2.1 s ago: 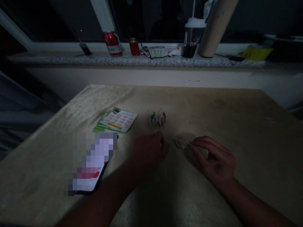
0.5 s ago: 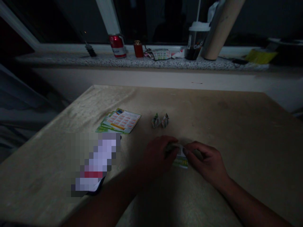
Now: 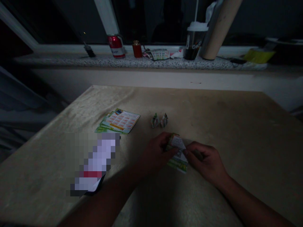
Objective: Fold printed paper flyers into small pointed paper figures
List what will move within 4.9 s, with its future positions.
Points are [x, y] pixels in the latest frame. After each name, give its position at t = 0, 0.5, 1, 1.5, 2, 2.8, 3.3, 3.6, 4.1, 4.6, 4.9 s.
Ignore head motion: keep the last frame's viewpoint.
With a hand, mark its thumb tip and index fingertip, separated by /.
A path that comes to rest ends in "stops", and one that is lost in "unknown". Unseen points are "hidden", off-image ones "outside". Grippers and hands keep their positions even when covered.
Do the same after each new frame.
partly folded green and white flyer: [178, 153] [183, 143] [181, 142] [181, 139] [176, 137] [177, 143] stops
left hand: [178, 150]/[177, 140] [182, 163]/[182, 137] [182, 159]/[183, 153] [178, 149]/[178, 150] [173, 143]/[175, 148] [176, 147]/[178, 149] [174, 145]/[177, 149] [174, 145]/[176, 149] stops
right hand: [185, 151]/[185, 157] [190, 144]/[188, 149] [189, 145]/[188, 150] [188, 150]/[186, 154] [184, 153]/[184, 155] [184, 153]/[186, 158] [184, 154]/[184, 153] stops

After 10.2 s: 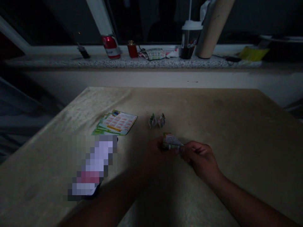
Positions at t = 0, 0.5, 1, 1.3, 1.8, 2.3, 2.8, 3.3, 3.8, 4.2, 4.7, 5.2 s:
partly folded green and white flyer: [172, 143] [171, 144] [172, 144] [172, 144] [172, 145] [172, 146] [172, 148] stops
left hand: [180, 150]/[174, 146] [179, 151]/[177, 149] [180, 151]/[177, 149] [179, 152]/[176, 146] [178, 151]/[175, 146] [178, 150]/[176, 147] [177, 151]/[174, 152] stops

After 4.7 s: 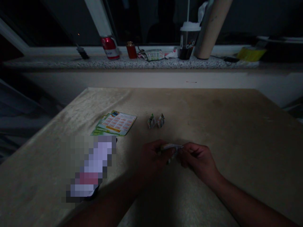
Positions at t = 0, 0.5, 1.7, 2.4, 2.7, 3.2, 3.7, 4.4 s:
partly folded green and white flyer: [173, 149] [172, 149] [172, 148] [172, 148] [172, 149] [172, 148] [172, 148] [178, 159]
left hand: [175, 150]/[172, 153] [175, 150]/[172, 153] [175, 150]/[172, 152] [176, 149]/[174, 151] [175, 151]/[173, 151] [177, 150]/[174, 151] [178, 148]/[175, 146] [176, 155]/[177, 156]
right hand: [178, 151]/[182, 159] [177, 152]/[181, 161] [174, 156]/[179, 164] [172, 159]/[178, 167] [172, 162]/[178, 169] [173, 166]/[179, 171] [183, 164]/[188, 168] [184, 155]/[187, 160]

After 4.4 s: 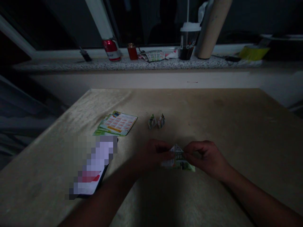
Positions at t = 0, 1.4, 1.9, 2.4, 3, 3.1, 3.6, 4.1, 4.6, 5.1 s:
partly folded green and white flyer: [177, 159] [180, 154] [174, 146] [180, 161] [180, 163] [180, 163] [177, 154] [179, 158] [179, 158] [178, 155]
left hand: [176, 155]/[177, 156] [178, 148]/[181, 151] [169, 141]/[172, 142] [180, 150]/[180, 152] [180, 152]/[181, 156] [179, 151]/[180, 154] [171, 144]/[172, 145] [178, 150]/[178, 151] [178, 153]/[178, 154] [172, 150]/[172, 150]
right hand: [183, 155]/[187, 160] [183, 146]/[185, 152] [190, 145]/[192, 151] [182, 149]/[184, 154] [185, 154]/[187, 156] [185, 153]/[188, 155] [192, 149]/[194, 151] [182, 150]/[183, 155] [182, 151]/[180, 153] [181, 151]/[179, 152]

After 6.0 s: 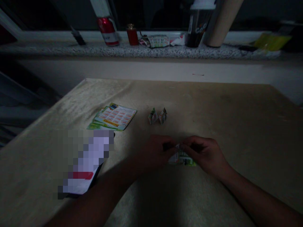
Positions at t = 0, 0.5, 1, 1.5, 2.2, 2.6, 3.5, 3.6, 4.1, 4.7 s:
partly folded green and white flyer: [181, 158] [180, 159] [177, 157] stops
left hand: [177, 150]/[176, 152] [173, 154]/[174, 151] [166, 158]/[168, 158] [170, 165]/[174, 165] [170, 164]/[173, 164] [170, 165]/[172, 165] [170, 156]/[168, 157] stops
right hand: [182, 146]/[182, 150] [180, 150]/[178, 148] [186, 157]/[178, 151] [187, 163]/[174, 160] [186, 168]/[177, 162] [186, 167]/[179, 163] [182, 156]/[181, 159] [181, 156]/[181, 159] [181, 156]/[182, 160] [179, 157]/[179, 158]

